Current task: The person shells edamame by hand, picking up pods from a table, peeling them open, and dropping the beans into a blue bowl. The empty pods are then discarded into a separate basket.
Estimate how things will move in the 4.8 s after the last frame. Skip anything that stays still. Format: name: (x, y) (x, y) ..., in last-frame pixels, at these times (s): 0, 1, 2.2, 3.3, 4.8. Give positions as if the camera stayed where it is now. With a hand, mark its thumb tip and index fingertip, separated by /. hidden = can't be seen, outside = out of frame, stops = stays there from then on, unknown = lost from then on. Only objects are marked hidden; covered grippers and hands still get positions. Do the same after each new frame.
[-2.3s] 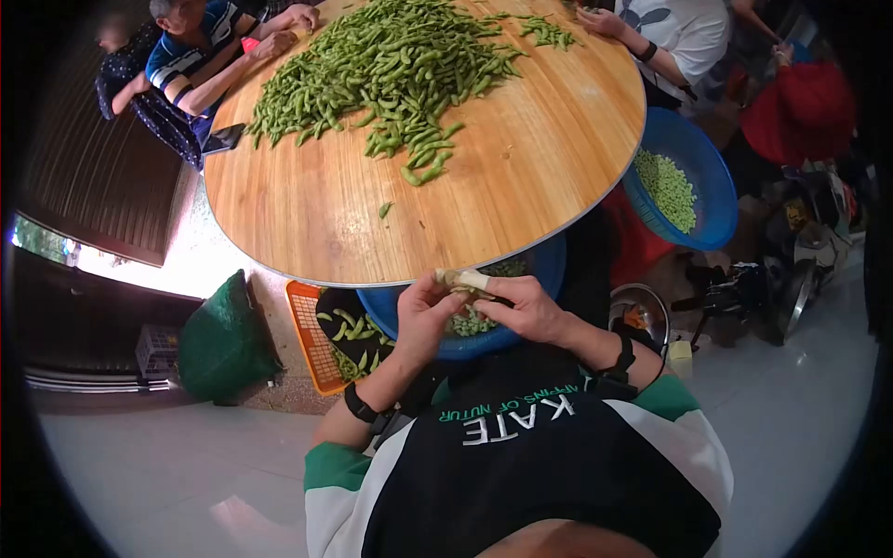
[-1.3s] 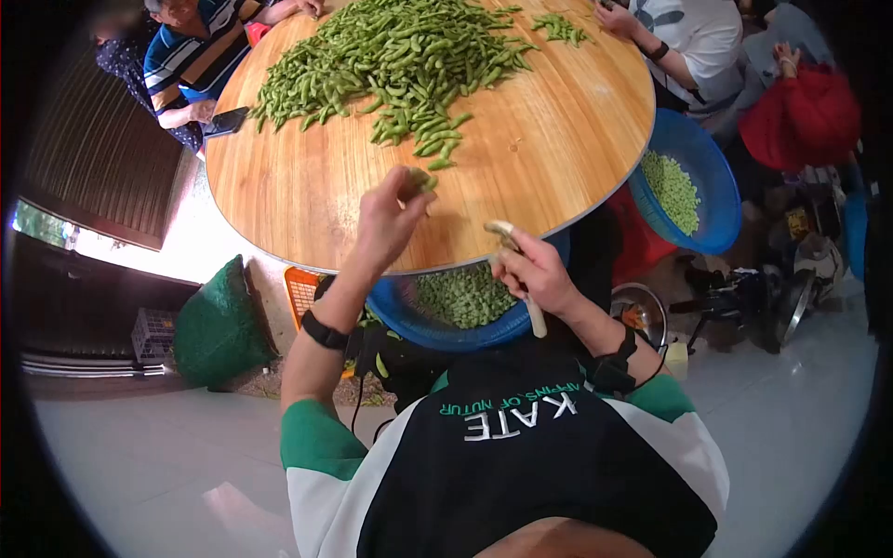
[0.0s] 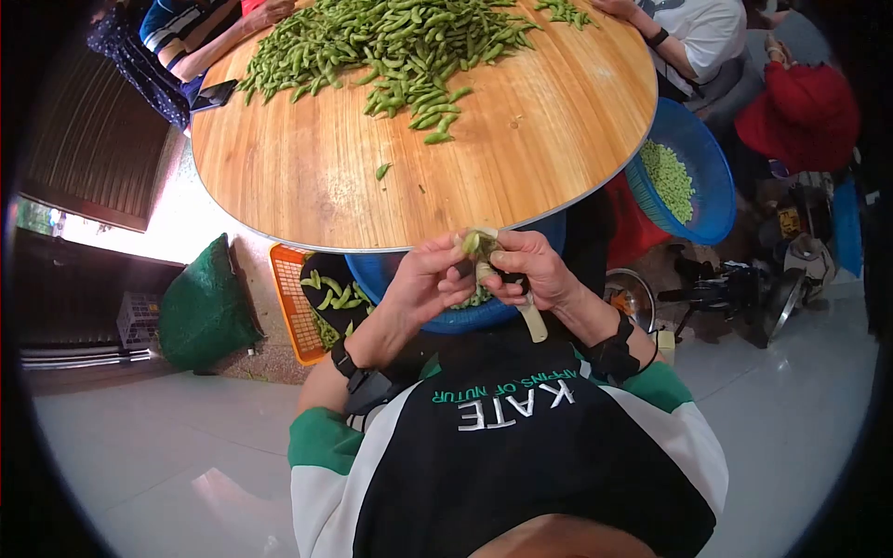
small knife with cream handle: (527, 307) hidden (531, 286) (517, 296) (530, 272)
green edamame pod: (438, 138) (438, 138) (427, 133) (472, 237) hidden
green edamame pod: hidden hidden (448, 126) (448, 126) (439, 147)
left hand: (459, 248)/(475, 241) (473, 266)/(470, 271) (433, 164)/(430, 157) (458, 241)/(461, 230) (446, 163)/(448, 152)
right hand: (499, 258)/(471, 248) (487, 261)/(486, 232) (507, 240)/(493, 223) (488, 253)/(464, 227) (514, 204)/(497, 187)

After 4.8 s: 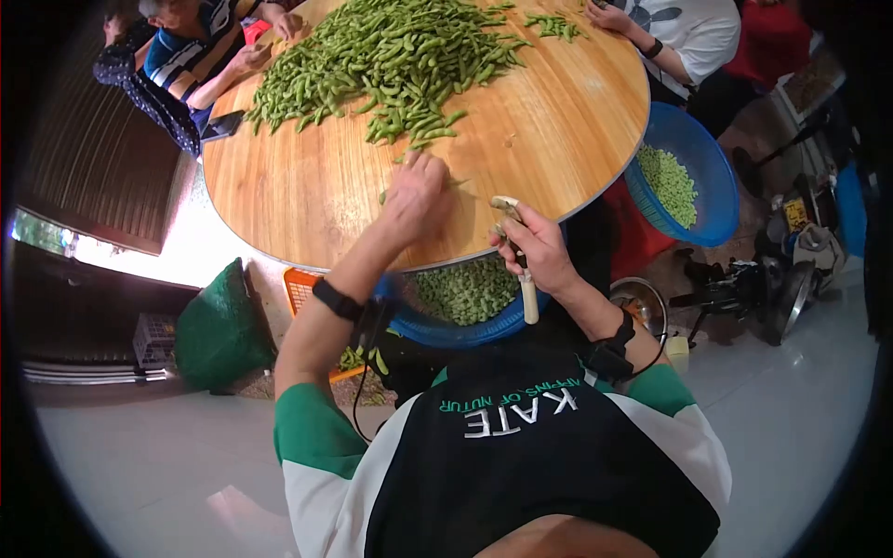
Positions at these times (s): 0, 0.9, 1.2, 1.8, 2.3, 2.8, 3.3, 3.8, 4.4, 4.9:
small knife with cream handle: (526, 285) (513, 313) (521, 319) (513, 317) (509, 301) (505, 302) (516, 305) (509, 312) (524, 316) (519, 324)
green edamame pod: (435, 170) (467, 239) (472, 247) (463, 238) (464, 258) (469, 265) stops
left hand: (443, 185)/(444, 175) (454, 244)/(457, 241) (456, 261)/(469, 259) (453, 253)/(455, 251) (457, 265)/(458, 268) (462, 274)/(468, 278) (470, 281)/(472, 282) (472, 287)/(469, 267) (462, 276)/(470, 270) (460, 278)/(464, 274)
right hand: (507, 221)/(492, 206) (482, 259)/(460, 247) (492, 258)/(465, 249) (481, 261)/(464, 256) (481, 256)/(478, 255) (484, 263)/(479, 264) (481, 275)/(482, 279) (480, 265)/(474, 273) (480, 279)/(472, 259) (481, 281)/(471, 274)

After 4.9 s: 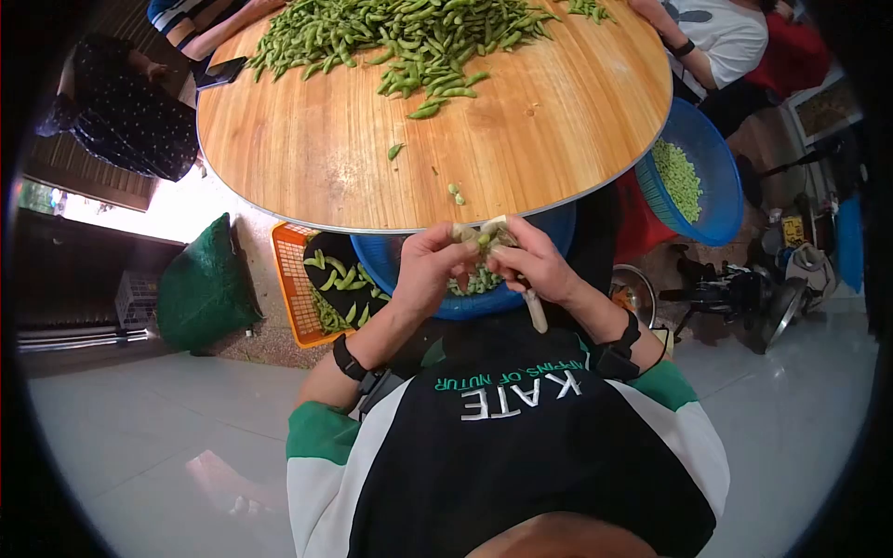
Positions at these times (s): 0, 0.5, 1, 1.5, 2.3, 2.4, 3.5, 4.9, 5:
small knife with cream handle: (532, 300) (527, 303) (533, 303) hidden hidden hidden (522, 317) (536, 311) (539, 310)
green edamame pod: (483, 240) (479, 237) (479, 244) (481, 248) (374, 294) (335, 287) hidden hidden hidden
green edamame pod: (423, 112) (423, 112) (423, 112) (423, 112) (423, 112) (423, 112) (474, 176) (487, 240) (488, 243)
left hand: (472, 246)/(477, 242) (468, 242)/(471, 236) (466, 241)/(471, 237) (472, 252)/(474, 252) (380, 301)/(378, 294) (347, 308)/(343, 298) (461, 191)/(461, 188) (470, 250)/(479, 244) (471, 251)/(480, 245)
right hand: (496, 251)/(484, 243) (494, 255)/(474, 232) (490, 262)/(474, 231) (489, 261)/(484, 241) (480, 258)/(479, 240) (478, 254)/(473, 235) (500, 258)/(485, 255) (506, 254)/(479, 247) (509, 256)/(482, 250)

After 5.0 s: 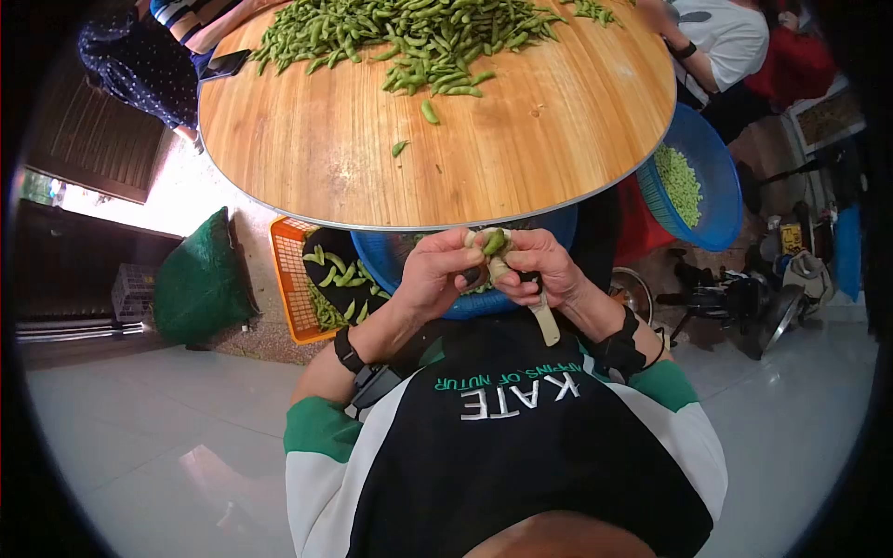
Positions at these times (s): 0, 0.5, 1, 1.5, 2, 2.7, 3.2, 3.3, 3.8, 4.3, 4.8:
small knife with cream handle: (541, 311) (529, 315) (520, 320) (511, 284) (509, 265) (506, 240) (537, 269) (534, 272) (532, 289) (532, 294) (529, 303)
green edamame pod: (493, 243) (477, 226) (482, 210) (466, 213) (474, 239) hidden hidden hidden hidden hidden hidden
green edamame pod: (430, 113) (430, 113) (430, 113) (430, 113) (430, 113) (430, 113) (447, 127) (477, 158) (482, 194) (484, 208) (485, 203)
left hand: (475, 250)/(484, 244) (462, 247)/(458, 245) (471, 228)/(467, 211) (457, 227)/(450, 236) (468, 252)/(458, 259) (369, 201)/(374, 187) (449, 142)/(443, 126) (479, 170)/(470, 163) (477, 209)/(474, 209) (472, 214)/(472, 213) (469, 219)/(472, 206)
right hand: (513, 256)/(485, 250) (494, 237)/(478, 234) (501, 229)/(473, 225) (479, 235)/(479, 200) (478, 248)/(477, 231) (485, 251)/(483, 236) (515, 202)/(497, 184) (515, 201)/(494, 183) (507, 219)/(479, 203) (508, 222)/(479, 218) (507, 214)/(482, 208)

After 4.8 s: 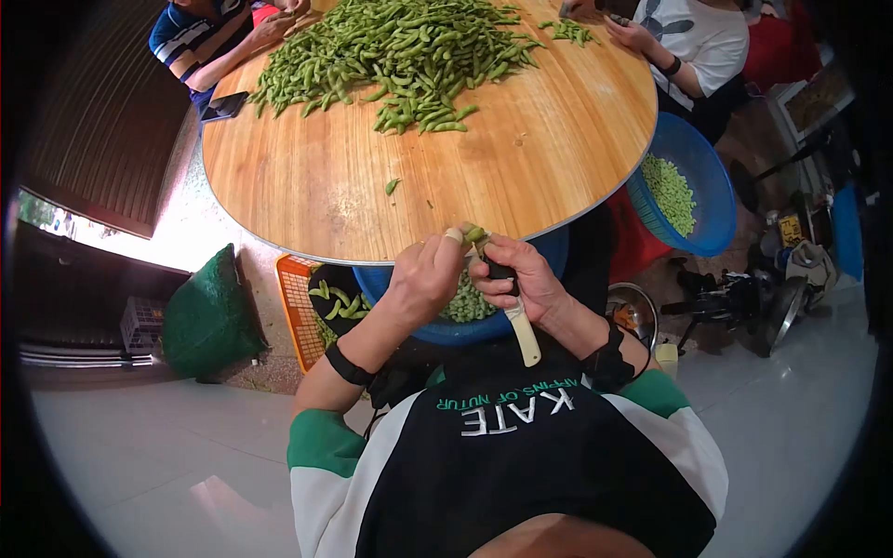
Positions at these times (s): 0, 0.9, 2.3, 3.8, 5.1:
small knife with cream handle: (519, 325) (516, 306) (527, 278) (499, 290) (522, 313)
green edamame pod: hidden hidden (443, 140) (462, 204) (471, 232)
left hand: (459, 251)/(460, 238) (457, 238)/(455, 240) (448, 149)/(434, 138) (449, 216)/(451, 196) (452, 237)/(459, 235)
right hand: (492, 243)/(470, 239) (478, 251)/(467, 243) (505, 221)/(491, 214) (467, 221)/(452, 224) (490, 242)/(465, 236)

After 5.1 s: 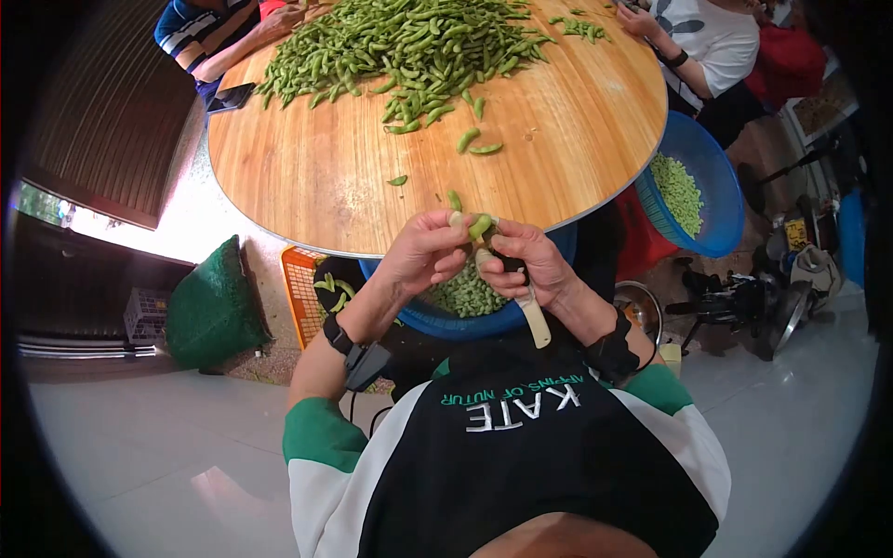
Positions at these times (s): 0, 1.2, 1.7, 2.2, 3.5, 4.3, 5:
small knife with cream handle: (530, 310) (510, 258) hidden hidden (539, 299) (527, 307) (532, 306)
green edamame pod: (480, 226) (484, 242) (480, 271) (474, 277) hidden hidden hidden
green edamame pod: (455, 202) (455, 202) (455, 202) (455, 202) (471, 200) (484, 234) (484, 241)
left hand: (462, 231)/(468, 229) (477, 263)/(474, 251) (475, 292)/(470, 291) (461, 277)/(463, 280) (468, 203)/(462, 197) (478, 239)/(479, 231) (473, 242)/(476, 239)
right hand: (499, 236)/(474, 230) (491, 251)/(496, 226) (492, 275)/(490, 259) (488, 283)/(486, 271) (512, 238)/(496, 217) (501, 252)/(479, 231) (499, 259)/(482, 237)

